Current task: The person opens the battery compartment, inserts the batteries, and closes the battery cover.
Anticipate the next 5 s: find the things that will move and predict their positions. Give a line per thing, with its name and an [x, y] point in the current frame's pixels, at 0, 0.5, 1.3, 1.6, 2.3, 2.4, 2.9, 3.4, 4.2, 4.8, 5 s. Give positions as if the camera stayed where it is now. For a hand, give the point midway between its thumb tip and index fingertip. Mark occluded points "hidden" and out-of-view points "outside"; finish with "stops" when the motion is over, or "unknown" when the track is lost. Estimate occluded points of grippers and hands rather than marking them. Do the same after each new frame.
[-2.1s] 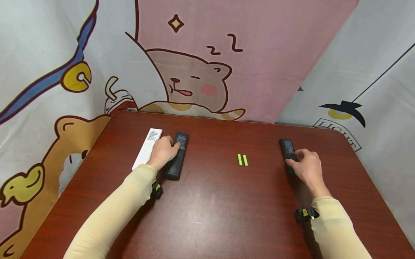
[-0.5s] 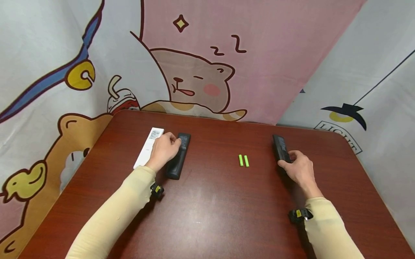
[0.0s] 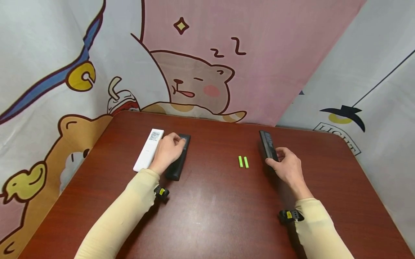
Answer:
black remote control: [269, 148] [259, 145] [238, 141] [230, 140] [205, 141] [204, 141] [200, 141] [198, 144] stops
left hand: [187, 141] [195, 142] [207, 138] [209, 137] [205, 131] stops
right hand: [277, 154] [267, 153] [245, 149] [237, 148] [212, 150] [210, 150] [205, 150] stops

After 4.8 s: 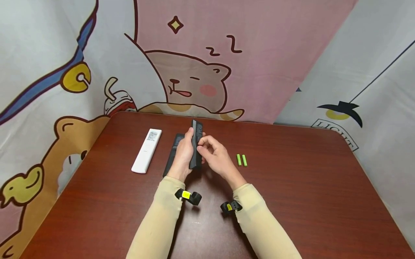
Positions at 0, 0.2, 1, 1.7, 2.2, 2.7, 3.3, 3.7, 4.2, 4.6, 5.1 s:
black battery cover: [198, 154] [198, 154] [197, 154] [202, 152] [208, 153] [222, 152] [232, 153] [241, 154] [250, 158] [254, 160] [255, 161]
right hand: [202, 146] [201, 147] [202, 148] [207, 146] [212, 146] [226, 146] [236, 147] [245, 148] [254, 151] [259, 155] [260, 157]

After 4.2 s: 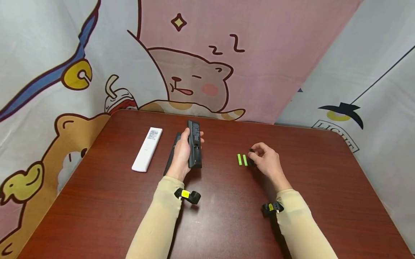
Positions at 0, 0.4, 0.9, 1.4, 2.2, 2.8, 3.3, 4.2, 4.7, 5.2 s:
black battery cover: [251, 158] [255, 160] [257, 161] [257, 161] hidden hidden hidden [259, 161] stops
right hand: [256, 151] [260, 155] [261, 157] [262, 157] [257, 156] [248, 154] [243, 156] [241, 158] [240, 159] [239, 156]

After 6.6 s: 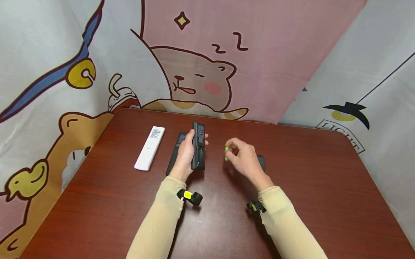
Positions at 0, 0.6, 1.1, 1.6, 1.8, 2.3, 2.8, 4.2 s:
green battery: [226, 154] [220, 153] [213, 154] [208, 154] [206, 155] stops
right hand: [231, 150] [225, 149] [218, 148] [214, 149] [212, 150] [209, 151] stops

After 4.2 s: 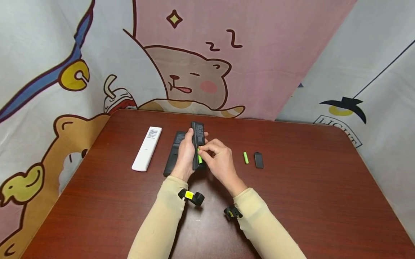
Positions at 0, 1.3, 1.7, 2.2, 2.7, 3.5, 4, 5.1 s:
right hand: [202, 150] [205, 153] [207, 152] [219, 150] [231, 151] [242, 153] [247, 154] [249, 158]

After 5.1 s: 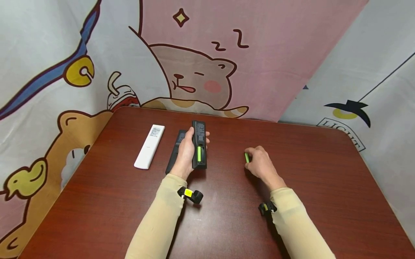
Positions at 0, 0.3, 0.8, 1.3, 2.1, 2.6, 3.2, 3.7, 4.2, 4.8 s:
green battery: [247, 158] [247, 157] [245, 157] [240, 153] [228, 152] [219, 154] [211, 159] [209, 160] [208, 157] [208, 155]
right hand: [251, 158] [252, 159] [250, 160] [246, 155] [233, 154] [223, 156] [216, 161] [213, 161] stops

